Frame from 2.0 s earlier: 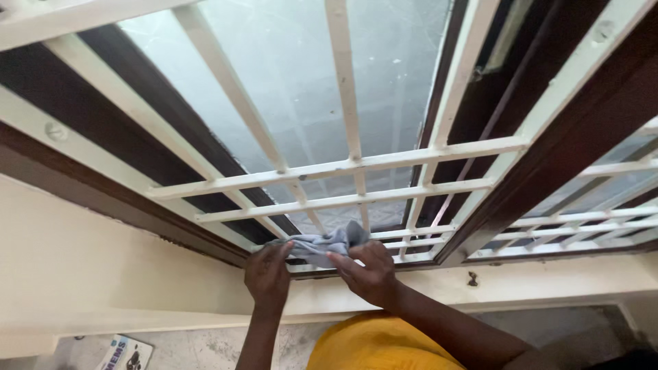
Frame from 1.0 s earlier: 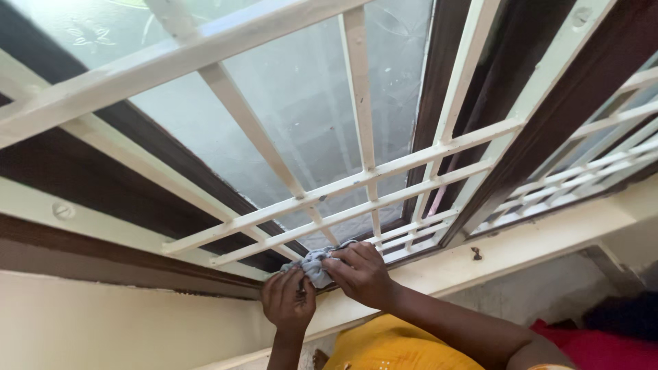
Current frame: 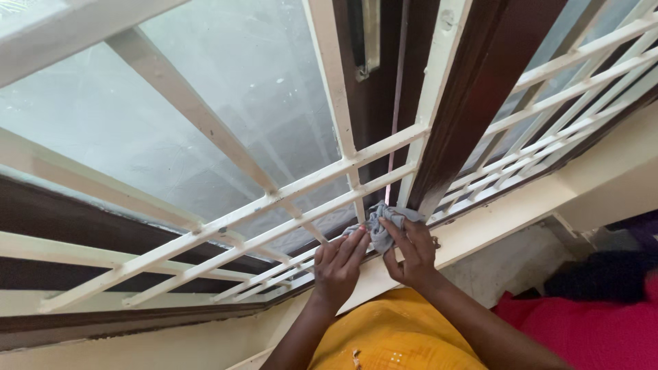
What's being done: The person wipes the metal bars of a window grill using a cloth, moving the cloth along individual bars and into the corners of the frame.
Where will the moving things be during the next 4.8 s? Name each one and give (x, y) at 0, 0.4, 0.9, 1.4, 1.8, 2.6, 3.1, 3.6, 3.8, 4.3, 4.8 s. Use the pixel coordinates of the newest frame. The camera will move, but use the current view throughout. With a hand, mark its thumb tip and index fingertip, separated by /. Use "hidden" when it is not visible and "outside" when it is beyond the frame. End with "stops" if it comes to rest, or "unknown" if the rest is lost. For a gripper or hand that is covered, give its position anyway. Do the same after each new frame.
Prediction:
gray cleaning cloth: (382, 226) (299, 267) (257, 293) (319, 273) (378, 245) (223, 313) (247, 306) (353, 251) (361, 242) (288, 264) (224, 301)
left hand: (354, 247)/(364, 231) (266, 291)/(275, 275) (240, 309)/(237, 304) (305, 280)/(303, 279) (364, 265)/(368, 256) (225, 331)/(220, 320) outside (339, 323)/(325, 278) (359, 274)/(337, 240) (254, 289)/(259, 275) (192, 323)/(196, 309)
right hand: (389, 241)/(384, 221) (312, 278)/(304, 269) (272, 308)/(257, 308) (340, 278)/(321, 270) (395, 247)/(387, 234) (254, 306)/(232, 304) (273, 298)/(252, 293) (377, 253)/(359, 242) (381, 247)/(383, 234) (323, 255)/(311, 246) (256, 297)/(234, 292)

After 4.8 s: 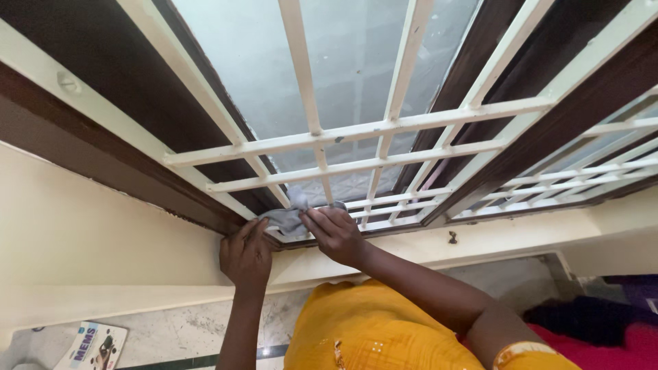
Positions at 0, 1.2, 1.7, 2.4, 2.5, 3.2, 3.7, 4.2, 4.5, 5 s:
gray cleaning cloth: (291, 222) (445, 204) (324, 225) (352, 211) (385, 208) (406, 211) (333, 216) (426, 206) (504, 200) (386, 168)
left hand: (256, 233)/(265, 221) (422, 209)/(420, 192) (304, 234)/(302, 224) (335, 223)/(331, 214) (367, 223)/(362, 212) (387, 220)/(386, 213) (316, 230)/(317, 220) (407, 222)/(412, 208) (462, 217)/(484, 207) (342, 198)/(352, 180)
right hand: (319, 228)/(304, 216) (447, 226)/(458, 201) (343, 235)/(335, 226) (382, 224)/(374, 216) (411, 220)/(406, 212) (423, 218)/(425, 205) (357, 228)/(349, 213) (442, 220)/(440, 207) (509, 210)/(518, 206) (396, 185)/(391, 174)

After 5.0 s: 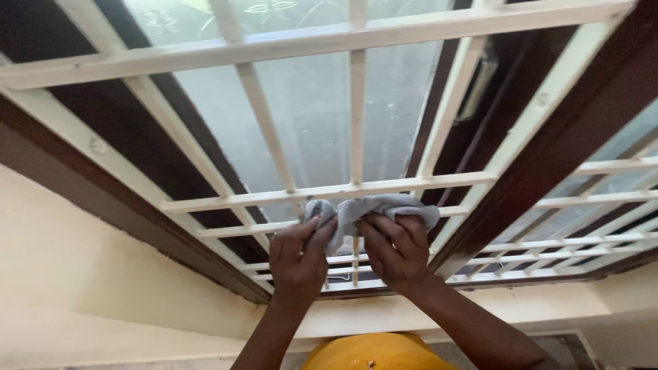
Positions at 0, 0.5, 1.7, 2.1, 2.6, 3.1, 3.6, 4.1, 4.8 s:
gray cleaning cloth: (360, 214) (234, 230) (437, 208) (327, 232) (251, 239) (372, 221) (469, 175) (299, 196) (350, 195)
left hand: (322, 237)/(330, 222) (208, 258)/(206, 249) (422, 233)/(423, 222) (306, 253)/(305, 249) (228, 262)/(225, 258) (369, 234)/(370, 231) (431, 202)/(437, 191) (257, 225)/(256, 223) (322, 213)/(322, 213)
right hand: (369, 229)/(363, 219) (242, 256)/(226, 234) (441, 223)/(450, 218) (340, 243)/(337, 239) (265, 265)/(250, 251) (399, 238)/(401, 233) (463, 188)/(474, 181) (310, 219)/(296, 209) (380, 217)/(369, 203)

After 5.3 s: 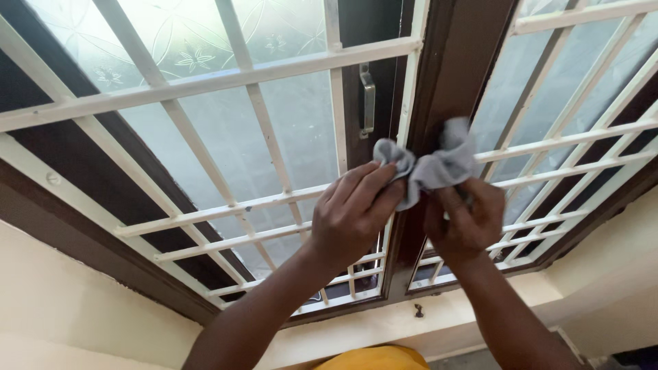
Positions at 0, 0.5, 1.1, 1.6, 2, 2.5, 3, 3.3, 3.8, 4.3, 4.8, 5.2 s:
gray cleaning cloth: (430, 165) (406, 45) (24, 106) (104, 108) (347, 67) (418, 64) (215, 101) outside (72, 225) (184, 295) (227, 320) (238, 312)
left hand: (396, 192)/(398, 180) (324, 85)/(336, 56) outside (63, 141)/(40, 102) (315, 89)/(319, 65) (398, 84)/(413, 57) (186, 121)/(173, 89) outside (79, 251)/(34, 229) (181, 313)/(163, 298) (234, 332)/(218, 320) (249, 337)/(229, 321)
right hand: (429, 183)/(438, 175) (381, 84)/(376, 58) (68, 133)/(38, 117) (148, 115)/(116, 103) (345, 93)/(350, 77) (433, 86)/(453, 64) (225, 107)/(219, 82) (36, 146)/outside (93, 260)/(87, 241) (197, 325)/(194, 307) (239, 343)/(224, 327) (248, 343)/(234, 326)

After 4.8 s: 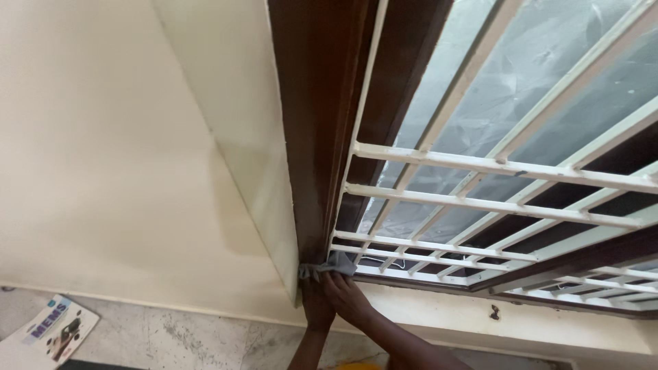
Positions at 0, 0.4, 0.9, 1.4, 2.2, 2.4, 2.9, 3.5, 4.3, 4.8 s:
gray cleaning cloth: (328, 268) (338, 264) (392, 306) (467, 304) (525, 308) (533, 304) outside outside outside outside
left hand: (333, 282)/(322, 265) (345, 292)/(330, 270) (405, 328)/(389, 302) (471, 319)/(459, 294) (514, 313)/(510, 297) (518, 304)/(510, 292) outside outside outside unknown
right hand: (333, 294)/(324, 274) (341, 297)/(333, 277) (403, 325)/(397, 307) (477, 328)/(472, 318) (539, 326)/(540, 312) (545, 321)/(551, 308) outside outside outside outside

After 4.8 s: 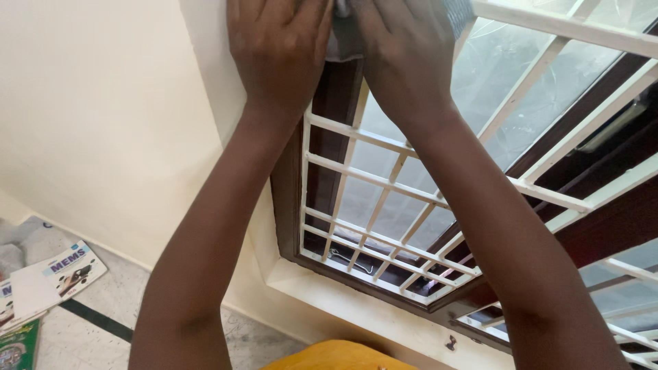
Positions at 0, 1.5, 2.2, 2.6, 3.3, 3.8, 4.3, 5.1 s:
gray cleaning cloth: (350, 26) (559, 157) (531, 61) (512, 99) (506, 123) (476, 168) (472, 175) (538, 73)
right hand: (384, 27)/(362, 2) (552, 166)/(557, 158) (550, 65)/(523, 60) (522, 65)/(512, 59) (509, 134)/(511, 105) (492, 197)/(511, 161) (473, 202)/(461, 202) (605, 64)/(601, 64)

